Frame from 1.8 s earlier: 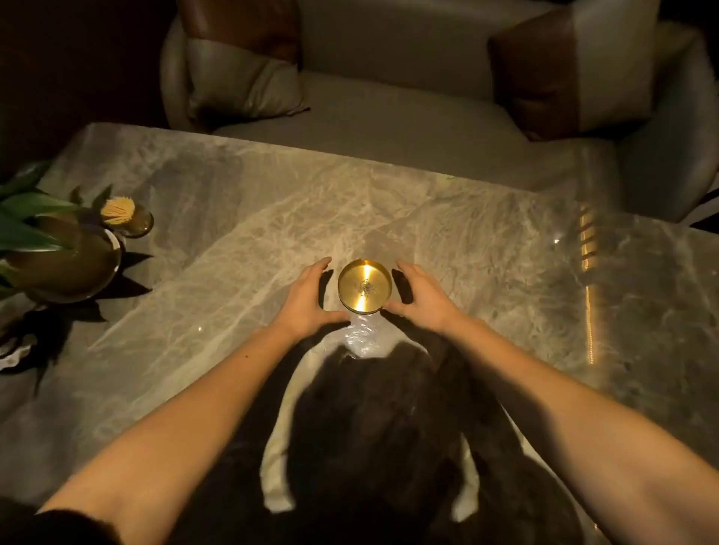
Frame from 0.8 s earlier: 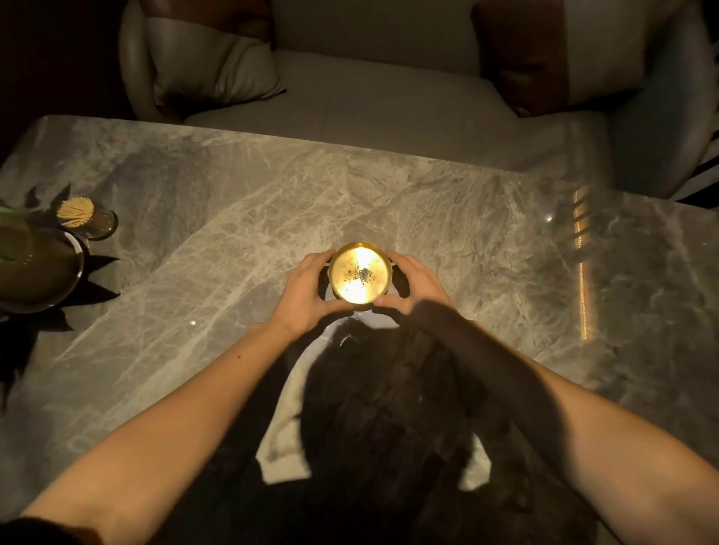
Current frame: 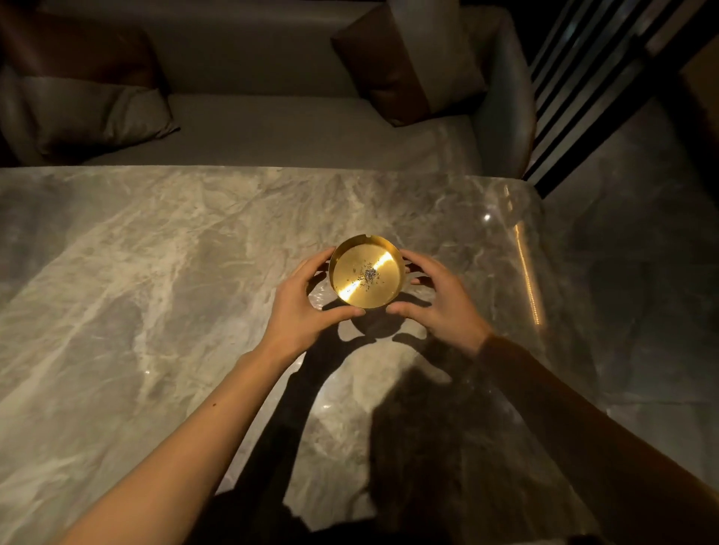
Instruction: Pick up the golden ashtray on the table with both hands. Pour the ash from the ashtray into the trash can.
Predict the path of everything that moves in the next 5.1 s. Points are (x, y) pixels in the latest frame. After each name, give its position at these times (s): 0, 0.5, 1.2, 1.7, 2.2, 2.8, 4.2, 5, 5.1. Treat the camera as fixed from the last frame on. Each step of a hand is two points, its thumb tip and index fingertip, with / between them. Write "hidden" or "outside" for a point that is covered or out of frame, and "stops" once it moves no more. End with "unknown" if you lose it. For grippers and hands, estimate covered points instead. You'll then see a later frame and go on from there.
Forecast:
golden ashtray: (366, 272) (378, 260) (523, 272) (623, 280) (661, 302) (642, 317) (533, 347) (521, 360) (520, 360)
left hand: (366, 313)/(340, 248) (369, 300)/(353, 235) (528, 315)/(488, 254) (629, 321)/(583, 258) (663, 334)/(623, 284) (655, 333)/(619, 307) (535, 339)/(523, 346) (513, 354)/(503, 355) (513, 357)/(502, 354)
right hand: (386, 310)/(398, 252) (393, 297)/(413, 243) (541, 305)/(542, 251) (638, 314)/(647, 262) (680, 331)/(676, 292) (660, 332)/(646, 311) (544, 351)/(540, 351) (535, 364)/(528, 357) (533, 364)/(527, 358)

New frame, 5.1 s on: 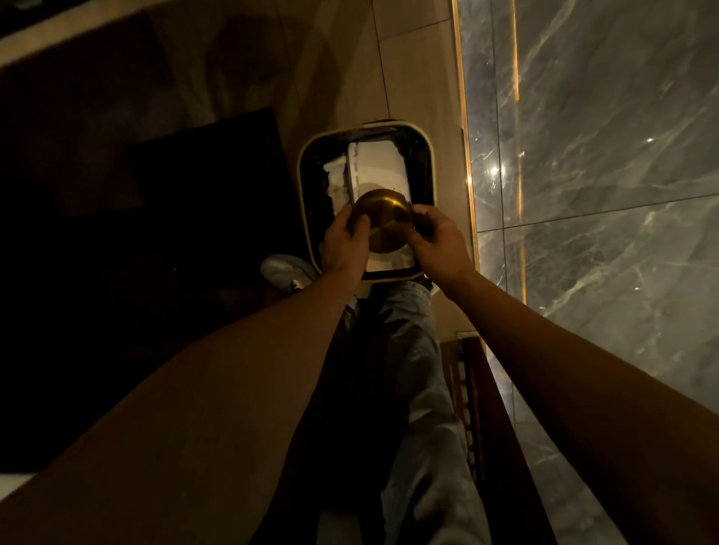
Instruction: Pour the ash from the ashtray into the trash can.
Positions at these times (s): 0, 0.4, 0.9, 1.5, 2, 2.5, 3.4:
left hand: (366, 218)/(355, 206) (392, 258)/(352, 201) (398, 254)/(368, 185) (408, 253)/(371, 185) (415, 253)/(385, 196) (412, 258)/(381, 195) (408, 253)/(384, 195)
right hand: (405, 227)/(403, 209) (408, 228)/(403, 207) (414, 220)/(408, 199) (409, 210)/(412, 174) (399, 206)/(396, 159) (398, 231)/(390, 188) (400, 209)/(398, 160)

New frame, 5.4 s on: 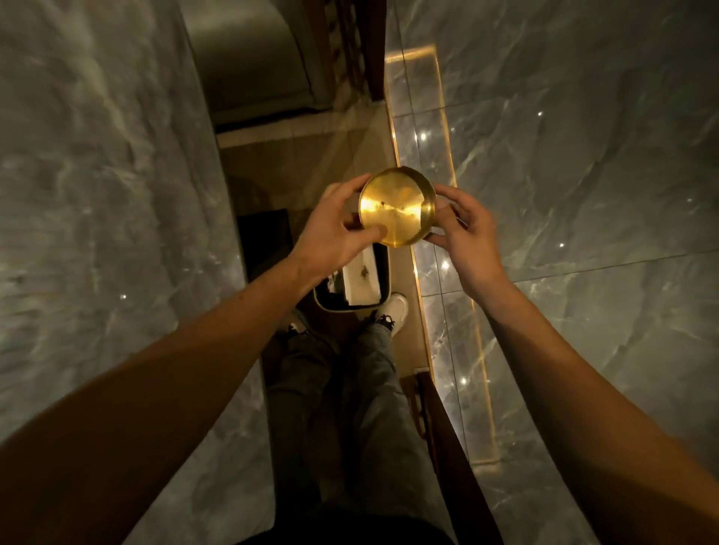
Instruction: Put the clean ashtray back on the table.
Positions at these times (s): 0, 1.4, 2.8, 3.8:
golden ashtray: (397, 207) outside outside outside
left hand: (386, 233)/(371, 177) outside outside outside
right hand: (437, 200)/(429, 187) outside outside outside

